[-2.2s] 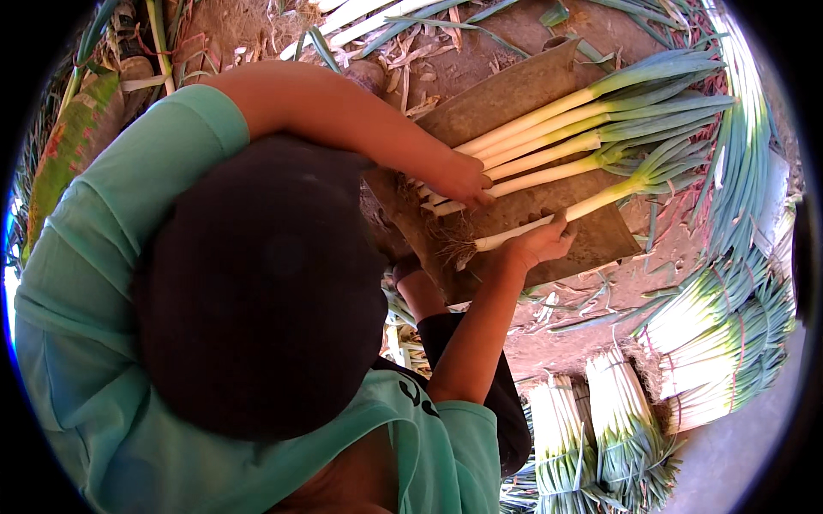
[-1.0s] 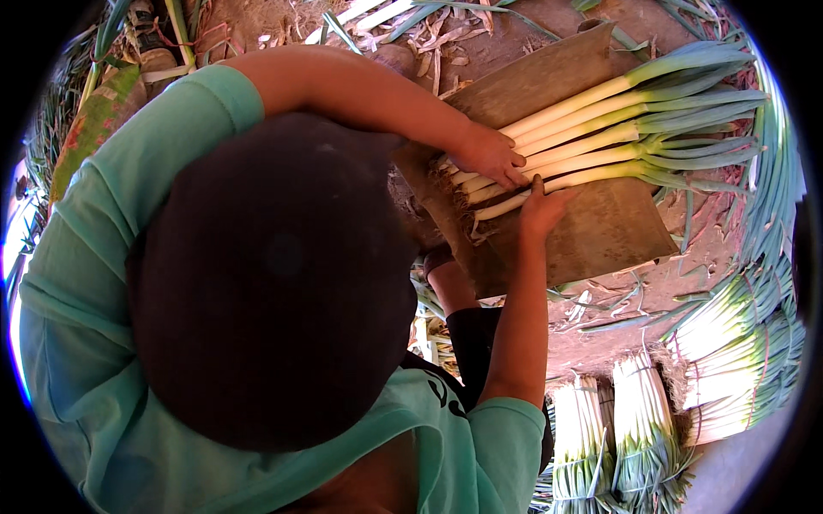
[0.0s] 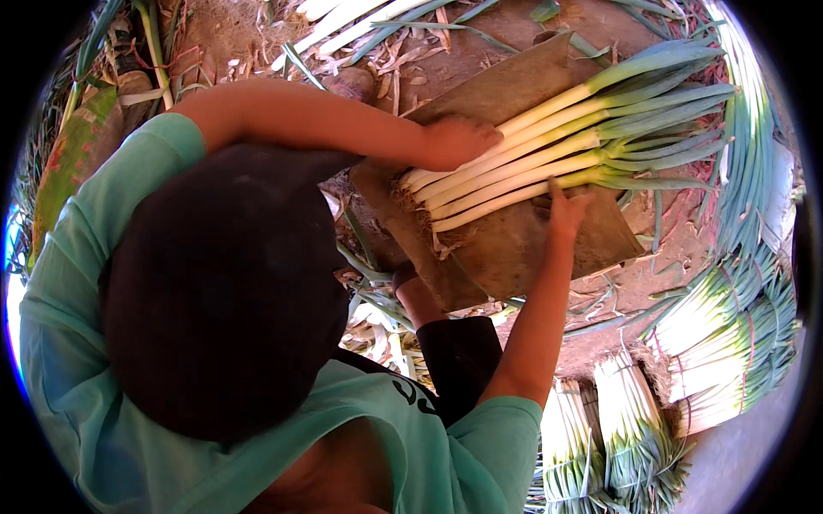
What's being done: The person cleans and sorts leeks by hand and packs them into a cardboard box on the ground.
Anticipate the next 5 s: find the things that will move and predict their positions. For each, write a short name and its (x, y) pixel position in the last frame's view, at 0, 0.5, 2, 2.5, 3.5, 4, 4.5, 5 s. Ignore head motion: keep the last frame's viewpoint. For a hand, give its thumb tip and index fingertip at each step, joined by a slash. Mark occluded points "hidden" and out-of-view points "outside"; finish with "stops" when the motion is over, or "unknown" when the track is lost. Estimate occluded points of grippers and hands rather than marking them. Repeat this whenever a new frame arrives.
slender leek with roots: (568, 181) (552, 170) (548, 177) (556, 176) (563, 162) stops
bunch of cleaned leeks: (566, 134) (553, 132) (546, 133) (559, 126) (554, 110) (542, 105) (540, 106) (538, 100)
left hand: (467, 152)/(489, 144) (461, 144)/(498, 136) (465, 148)/(491, 141) (466, 151)/(498, 138) outside outside outside outside
right hand: (551, 174)/(584, 177) (543, 165)/(586, 166) (478, 218)/(491, 222) (439, 240)/(448, 238) (439, 129)/(445, 137) (435, 121)/(444, 135) (435, 114)/(442, 129) (434, 114)/(443, 129)

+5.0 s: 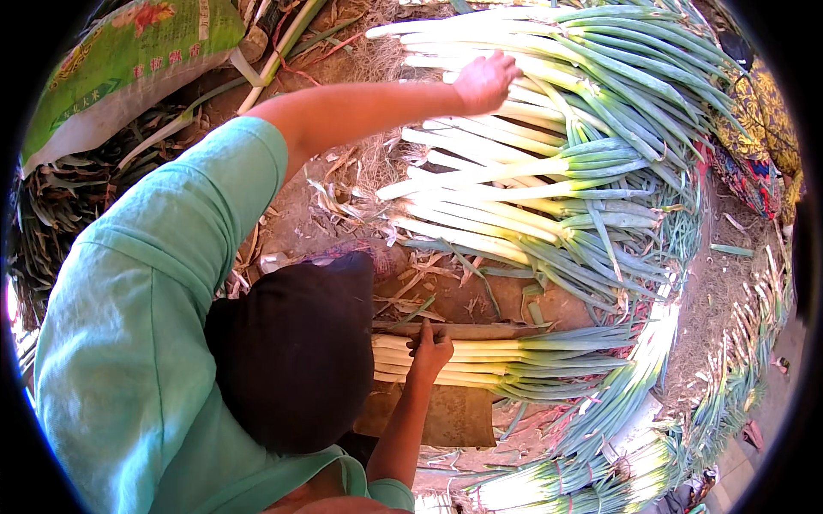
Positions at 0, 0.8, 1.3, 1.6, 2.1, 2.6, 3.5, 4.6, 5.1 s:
bunch of cleaned leeks: (489, 360) (496, 364) (511, 403) stops
leek with forked green leaves: (525, 80) (500, 149) (408, 201) (405, 209) (317, 245) (280, 257) (562, 366) (453, 310) outside
left hand: (511, 92)/(516, 77) (460, 167)/(455, 149) (310, 278)/(317, 225) (225, 329)/(234, 279) (197, 300)/(248, 200) (139, 241)/(161, 195) unknown
right hand: (427, 321)/(424, 333) (445, 305)/(439, 308) (455, 178)/(436, 168) (386, 221)/(383, 189) (162, 290)/(214, 190) (144, 346)/(228, 179) (650, 466)/(637, 445) (549, 300)/(558, 219) (196, 183)/(211, 189)

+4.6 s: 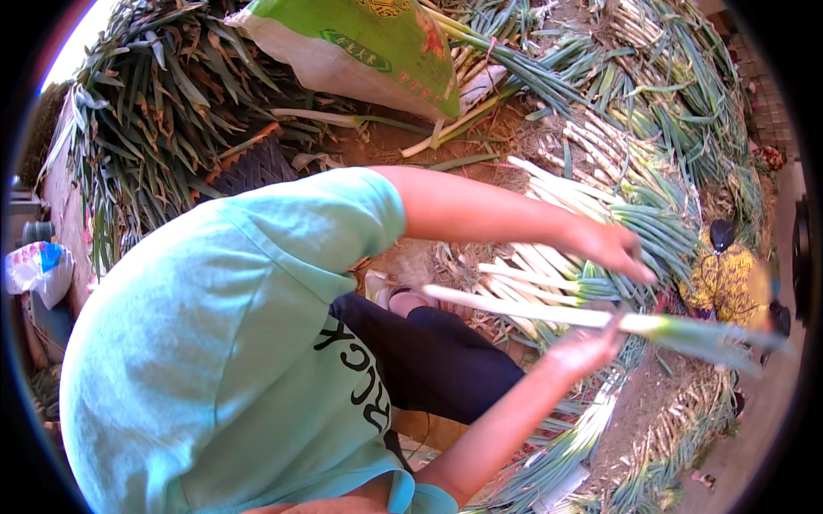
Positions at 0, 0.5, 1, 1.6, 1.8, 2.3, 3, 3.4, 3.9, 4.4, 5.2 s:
leek with forked green leaves: (592, 319) (592, 209) (564, 177) (648, 264) (623, 280) (563, 262) stops
thick leek with long roots: (495, 54) (495, 54) (495, 54) (495, 54) (463, 32) (451, 35) outside outside (491, 83) (515, 157) (547, 185)
thin leek with short roots: hidden hidden hidden hidden (464, 21) (455, 27) outside outside (377, 20) (367, 37) (344, 29)
left hand: (637, 278)/(625, 264) (661, 118)/(654, 132) (621, 79)/(618, 94) (465, 34)/(462, 28) (432, 16)/(429, 10) (416, 30)/(413, 26) outside outside (517, 57)/(515, 66) (396, 26)/(376, 28) (473, 34)/(464, 45)
right hand: (625, 308)/(618, 303) (571, 268)/(544, 260) (533, 261)/(514, 257) (618, 312)/(604, 307) (588, 315)/(579, 314) (538, 301)/(539, 304) (559, 297)/(559, 298) (545, 155)/(531, 161) (480, 192)/(482, 183) (490, 239)/(496, 236) (504, 305)/(528, 290)

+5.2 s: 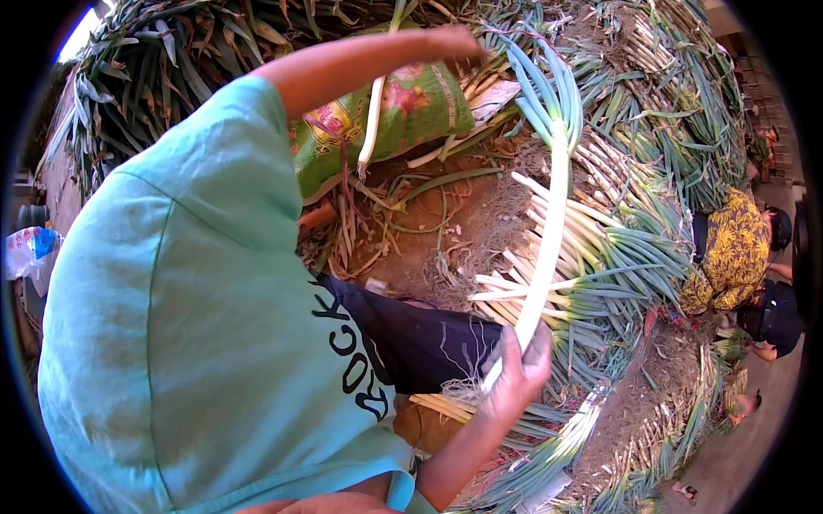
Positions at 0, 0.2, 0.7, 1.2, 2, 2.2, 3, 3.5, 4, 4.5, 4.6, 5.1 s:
thick leek with long roots: (556, 218) (522, 196) (546, 226) (538, 224) (464, 59) (508, 93) (522, 156) (539, 224) (550, 237) (548, 243) (545, 247) (543, 255)
left hand: (495, 56)/(483, 63) (544, 79)/(545, 104) (651, 152)/(638, 146) (632, 128)/(619, 130) outside outside (544, 13)/(542, 26) (619, 115)/(610, 122) (630, 141)/(624, 149) (633, 154)/(626, 159) (631, 152)/(626, 165) (627, 146)/(631, 188)
right hand: (508, 330)/(530, 316) (467, 305)/(485, 296) (624, 201)/(602, 189) (601, 212)/(582, 196) (585, 332)/(570, 328) (523, 221)/(547, 217) (523, 224)/(506, 226) (580, 181)/(566, 176) (570, 230)/(558, 207) (567, 260)/(558, 232) (575, 250)/(561, 226) (572, 267)/(545, 249)

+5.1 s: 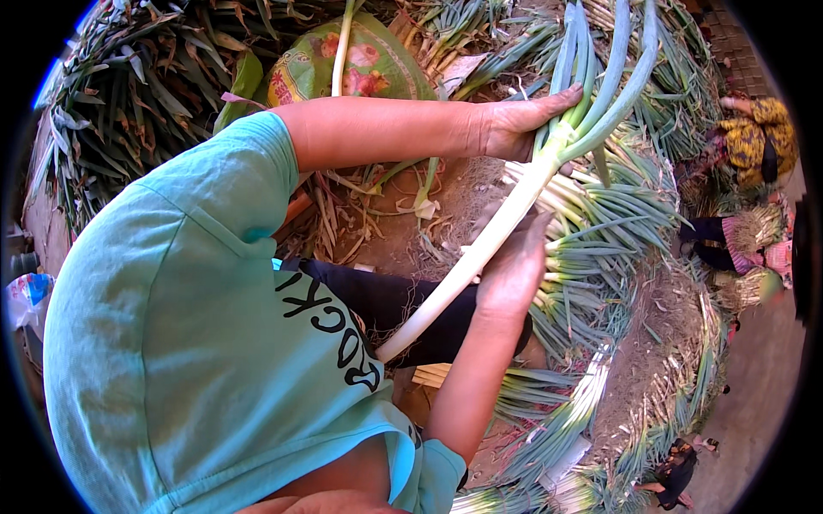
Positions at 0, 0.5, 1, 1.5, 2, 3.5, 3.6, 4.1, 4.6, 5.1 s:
bunch of cleaned leeks: (504, 389) (504, 389) (504, 389) (504, 389) (504, 389) (504, 389) (504, 389) (484, 378) (476, 379) (486, 382)
thick leek with long roots: (517, 206) (520, 217) (511, 192) (499, 125) (478, 96) (640, 355) (636, 394) (487, 432) (463, 403) (459, 400)
left hand: (580, 88)/(593, 129) (590, 91)/(603, 135) (566, 70)/(594, 110) outside/(473, 2) (451, 1)/(461, 17) (684, 287)/(667, 283) (620, 310)/(609, 305) (441, 361)/(445, 366) (430, 355)/(432, 360) (463, 359)/(464, 363)
right hand: (545, 209)/(516, 197) (545, 217)/(526, 212) (474, 223)/(457, 222) (522, 276)/(494, 270) (578, 344)/(569, 333) (599, 361)/(607, 359) (587, 402)/(595, 403) (464, 418)/(457, 422) (428, 387)/(429, 397) (425, 376)/(427, 384)

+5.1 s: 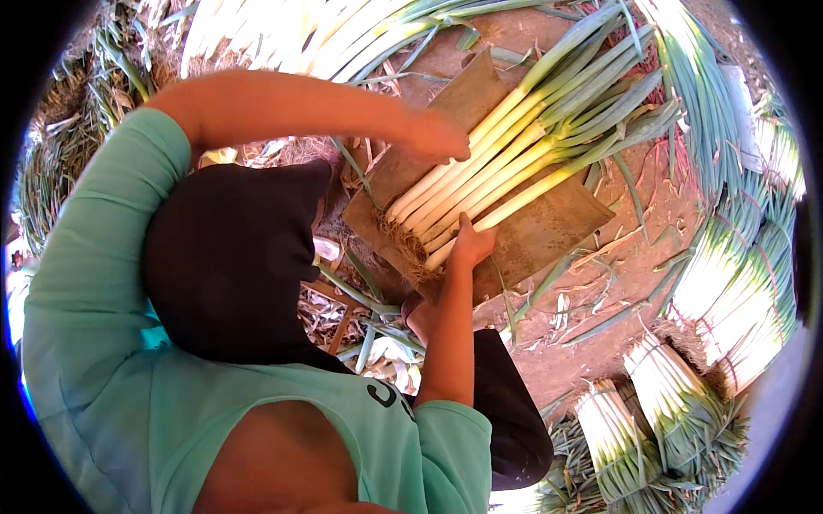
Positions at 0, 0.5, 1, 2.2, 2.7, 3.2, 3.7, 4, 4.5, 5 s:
bunch of cleaned leeks: (508, 144) (507, 128) (507, 128) (507, 128) (507, 128) (507, 128) (513, 130) (518, 118) (504, 135) (505, 136)
thick leek with long roots: (540, 189) (548, 195) (544, 194) (570, 198) (522, 176) (513, 180) (522, 167) (523, 168) (516, 174) (512, 174)
leek with bent root end: (512, 171) (519, 165) (544, 158) (517, 143) (515, 142) (511, 143) (491, 122) (504, 109) (489, 121) (492, 118)
left hand: (440, 162)/(451, 161) (522, 192)/(504, 187) (553, 173)/(543, 150) (511, 179)/(507, 171) (510, 174)/(496, 172) (509, 179)/(503, 169) (479, 128)/(470, 107) (494, 119)/(485, 96) (472, 124)/(472, 105) (455, 136)/(467, 121)
right hand: (463, 215)/(483, 217) (485, 214)/(486, 214) (494, 223)/(503, 227) (523, 224)/(531, 224) (470, 219)/(493, 214) (444, 222)/(493, 214) (463, 199)/(489, 201) (476, 195)/(480, 203) (480, 190)/(482, 202) (481, 188)/(484, 199)

